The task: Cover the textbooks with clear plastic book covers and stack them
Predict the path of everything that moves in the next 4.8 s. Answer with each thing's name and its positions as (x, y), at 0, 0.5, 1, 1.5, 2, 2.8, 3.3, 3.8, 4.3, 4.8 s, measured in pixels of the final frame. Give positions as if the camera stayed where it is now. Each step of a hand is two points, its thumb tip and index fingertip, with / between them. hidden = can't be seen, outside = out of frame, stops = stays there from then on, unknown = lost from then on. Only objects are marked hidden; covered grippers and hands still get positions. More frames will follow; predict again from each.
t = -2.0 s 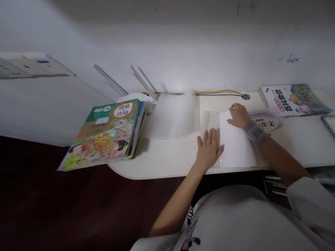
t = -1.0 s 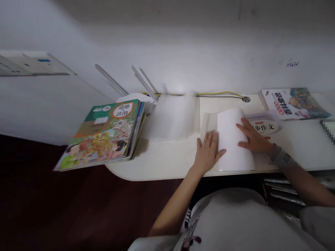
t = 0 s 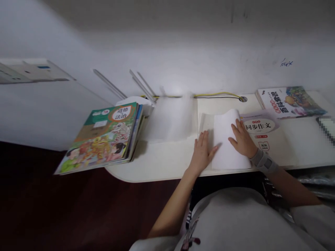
yellow and blue composition workbook: (246, 141) (245, 141) (243, 141) (242, 143) (243, 143) (250, 140) (245, 138) (255, 142) (256, 142) (248, 149)
clear plastic book cover: (206, 130) (205, 130) (205, 133) (208, 138) (210, 145) (227, 135) (245, 138) (255, 142) (256, 142) (248, 149)
left hand: (217, 147)/(208, 131) (217, 147)/(208, 131) (218, 150)/(213, 135) (210, 148)/(211, 135) (194, 150)/(194, 135) (205, 131)/(208, 137) (256, 142)/(247, 120) (263, 151)/(255, 130) (234, 134)/(230, 120) (230, 120)/(226, 123)
right hand: (230, 138)/(231, 125) (228, 141)/(228, 129) (228, 139)/(228, 128) (218, 144)/(223, 130) (216, 147)/(219, 132) (235, 158)/(234, 136) unknown

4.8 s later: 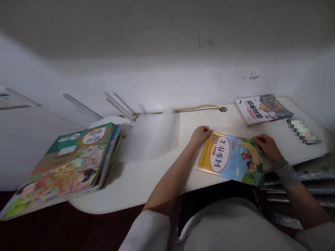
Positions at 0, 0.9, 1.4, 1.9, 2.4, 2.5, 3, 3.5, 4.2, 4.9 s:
yellow and blue composition workbook: (231, 158) (226, 155) (226, 156) (225, 155) (225, 154) (225, 154) (224, 153) stops
clear plastic book cover: (231, 158) (226, 155) (226, 156) (225, 155) (225, 154) (225, 154) (224, 153) stops
left hand: (212, 131)/(209, 134) (199, 134)/(198, 130) (228, 147)/(219, 136) (208, 143)/(203, 134) (197, 138)/(196, 134) (199, 137)/(193, 129) (202, 137)/(199, 136) (201, 134)/(199, 138) (201, 134)/(199, 139) (221, 131)/(222, 133)
right hand: (254, 139)/(254, 140) (242, 130)/(241, 130) (243, 130)/(241, 126) (236, 143)/(237, 132) (236, 140)/(236, 133) (236, 140)/(236, 133) (239, 135)/(237, 130) (242, 129)/(247, 134) (241, 126)/(246, 134) (243, 128)/(249, 136)

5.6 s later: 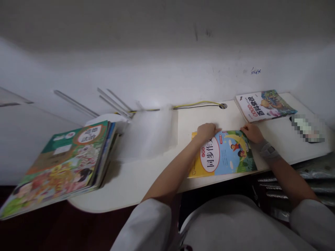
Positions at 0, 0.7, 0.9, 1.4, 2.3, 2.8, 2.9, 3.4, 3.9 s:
yellow and blue composition workbook: (222, 153) (224, 152) (225, 153) (224, 153) (263, 103) (264, 104) (261, 106) stops
clear plastic book cover: (222, 153) (224, 152) (225, 153) (224, 153) (263, 103) (264, 104) (261, 106) stops
left hand: (221, 129)/(214, 132) (205, 130)/(201, 131) (206, 128)/(201, 134) unknown
right hand: (241, 129)/(242, 132) (229, 143)/(228, 133) (228, 145)/(227, 134) (228, 143)/(227, 133) (262, 144)/(259, 144) (262, 145)/(260, 145) (262, 146)/(260, 145) (242, 146)/(242, 144) (222, 148)/(222, 147)

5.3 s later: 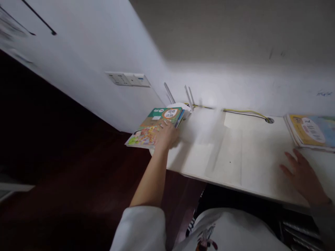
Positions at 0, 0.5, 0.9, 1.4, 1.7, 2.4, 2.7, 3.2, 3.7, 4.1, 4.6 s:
green illustrated textbook: (155, 128) (158, 130) (166, 113) (222, 147) (221, 151) (223, 152) (229, 150) (229, 153) (232, 153) (235, 154) (236, 155)
clear plastic book cover: (222, 153) (222, 153) (222, 153) (222, 153) (222, 153) (222, 153) (222, 153) (275, 159) (281, 160) (284, 161) (283, 161)
left hand: (179, 128)/(169, 121) (174, 137)/(171, 132) (155, 122)/(155, 114) (211, 148)/(211, 141) (204, 152)/(204, 147) (216, 158)/(216, 146) (258, 171)/(258, 153) (262, 173)/(262, 160) (270, 174)/(270, 161) (273, 184)/(272, 168) (274, 199)/(274, 176)
right hand: (280, 167)/(282, 154) (249, 180)/(250, 164) (250, 178)/(249, 164) (254, 176)/(253, 162) (254, 175)/(254, 162) (254, 176)/(254, 163) (270, 171)/(271, 160) (276, 170)/(274, 157) (284, 169)/(284, 156) (283, 168)/(283, 156) (281, 168)/(282, 156)

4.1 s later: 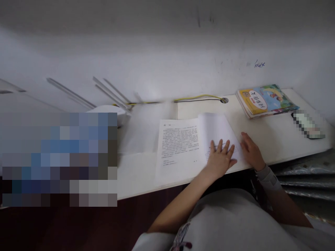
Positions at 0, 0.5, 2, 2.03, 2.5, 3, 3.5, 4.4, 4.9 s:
green illustrated textbook: (198, 146) (199, 148) (199, 150) (199, 150) (200, 149) (203, 148) (204, 148) (208, 147) (209, 146)
clear plastic book cover: (238, 139) (238, 140) (239, 140) (239, 140) (242, 140) (243, 139) (243, 138) stops
left hand: (236, 160)/(234, 146) (239, 174)/(237, 153) (232, 146)/(226, 128) (232, 149)/(226, 130) unknown
right hand: (242, 143)/(241, 132) (241, 144)/(240, 132) (233, 147)/(232, 137) (233, 148)/(232, 137) (238, 153)/(235, 136) (239, 150)/(236, 135) (239, 150)/(235, 136) (239, 151)/(235, 135) (239, 149)/(236, 135)

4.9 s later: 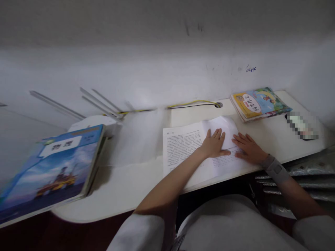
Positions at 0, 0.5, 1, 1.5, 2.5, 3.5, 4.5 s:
left hand: (231, 153)/(225, 133) (231, 152)/(228, 134) (230, 137)/(225, 124) (228, 163)/(223, 139) (234, 160)/(229, 137) (234, 160)/(229, 138) (176, 165)/(162, 151)
right hand: (235, 154)/(231, 139) (234, 152)/(232, 138) (234, 142)/(232, 131) (236, 148)/(230, 135) (236, 147)/(232, 132) (234, 148)/(230, 135) (236, 148)/(233, 132)

